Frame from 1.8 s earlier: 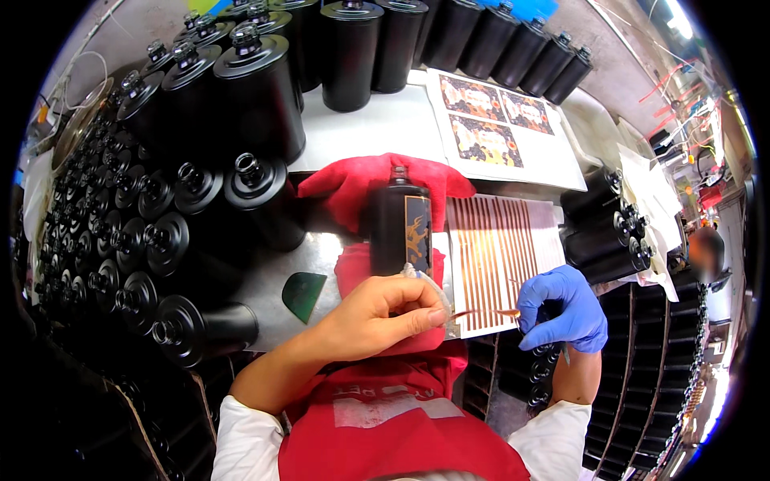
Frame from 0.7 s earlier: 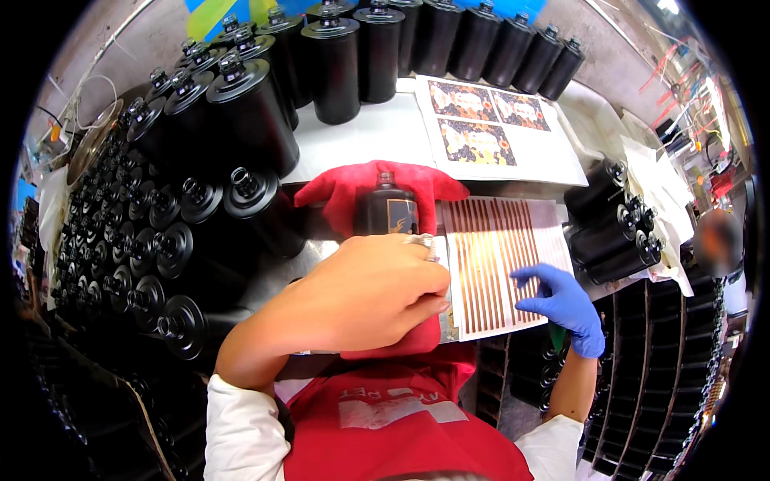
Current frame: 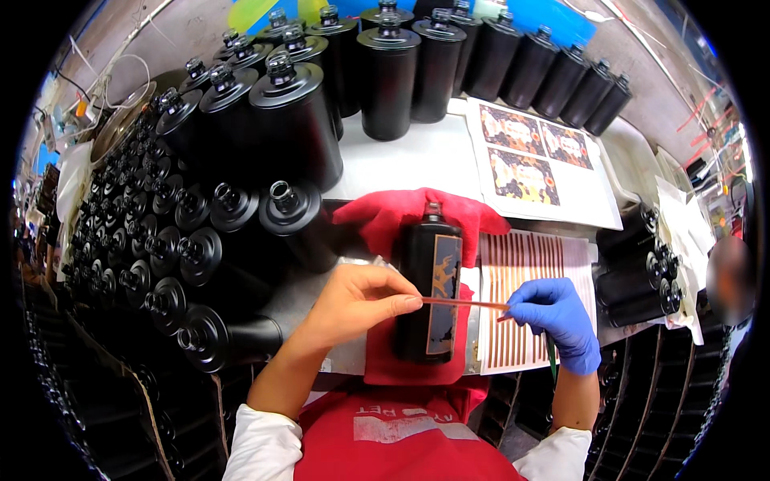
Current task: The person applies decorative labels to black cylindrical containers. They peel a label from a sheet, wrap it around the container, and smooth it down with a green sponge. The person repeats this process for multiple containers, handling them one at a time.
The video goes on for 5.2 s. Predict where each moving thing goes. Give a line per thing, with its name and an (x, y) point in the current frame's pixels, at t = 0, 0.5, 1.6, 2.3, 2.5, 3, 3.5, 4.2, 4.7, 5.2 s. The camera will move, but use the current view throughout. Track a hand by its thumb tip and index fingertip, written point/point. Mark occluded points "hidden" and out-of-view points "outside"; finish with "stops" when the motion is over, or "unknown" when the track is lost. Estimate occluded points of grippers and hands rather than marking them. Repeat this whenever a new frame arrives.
black bottle with decorative label: (427, 289) (427, 289) (427, 289) (411, 301) stops
thin gold decal strip: (464, 303) (460, 241) (455, 246) (433, 245) (433, 243) (438, 241) (445, 233) (428, 242) stops
green smoothing pad: (551, 354) (541, 296) (533, 294) (517, 293) (515, 291) (523, 288) (531, 283) (502, 291) stops
left hand: (414, 299)/(418, 294) (412, 240)/(409, 237) (412, 231)/(396, 231) (415, 372)/(402, 307) (413, 384)/(388, 301) (421, 360)/(439, 344) (437, 356)/(455, 340) (415, 387)/(416, 344) (436, 368)/(444, 336) (443, 365)/(452, 334)
right hand: (512, 310)/(509, 308) (510, 245)/(511, 249) (501, 249)/(502, 254) (481, 246)/(481, 253) (477, 244)/(476, 250) (480, 243)/(480, 249) (490, 238)/(487, 236) (466, 246)/(466, 248) (460, 245)/(461, 247) (460, 241)/(460, 246)

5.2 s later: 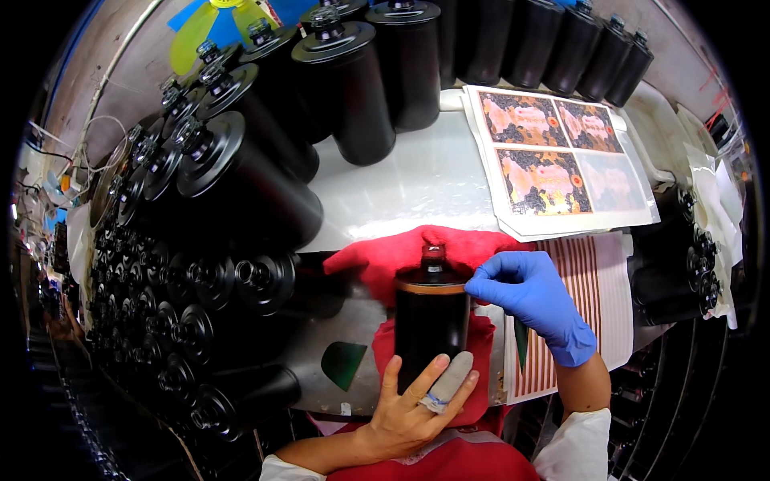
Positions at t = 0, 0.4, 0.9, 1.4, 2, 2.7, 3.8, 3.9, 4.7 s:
thin gold decal strip: (431, 289) (428, 289) (428, 289) (438, 288) (445, 286) (436, 276) (431, 274) (431, 273) (425, 268)
green smoothing pad: (521, 342) (512, 346) (513, 344) (519, 334) (524, 325) (492, 300) (488, 295) (489, 294) (496, 325)
left hand: (461, 409)/(469, 380) (456, 427)/(456, 387) (451, 424)/(450, 378) (413, 284)/(368, 234) (481, 372)/(416, 282) (435, 422)/(393, 342) (431, 419)/(398, 357) (429, 421)/(394, 356) (431, 399)/(395, 352)
right hand: (469, 287)/(472, 287) (462, 288)/(465, 287) (467, 285)/(468, 286) (463, 333)/(466, 331) (538, 304)/(527, 293) (492, 288)/(505, 258) (492, 280)/(503, 253) (493, 280)/(504, 253) (511, 317)/(516, 293)

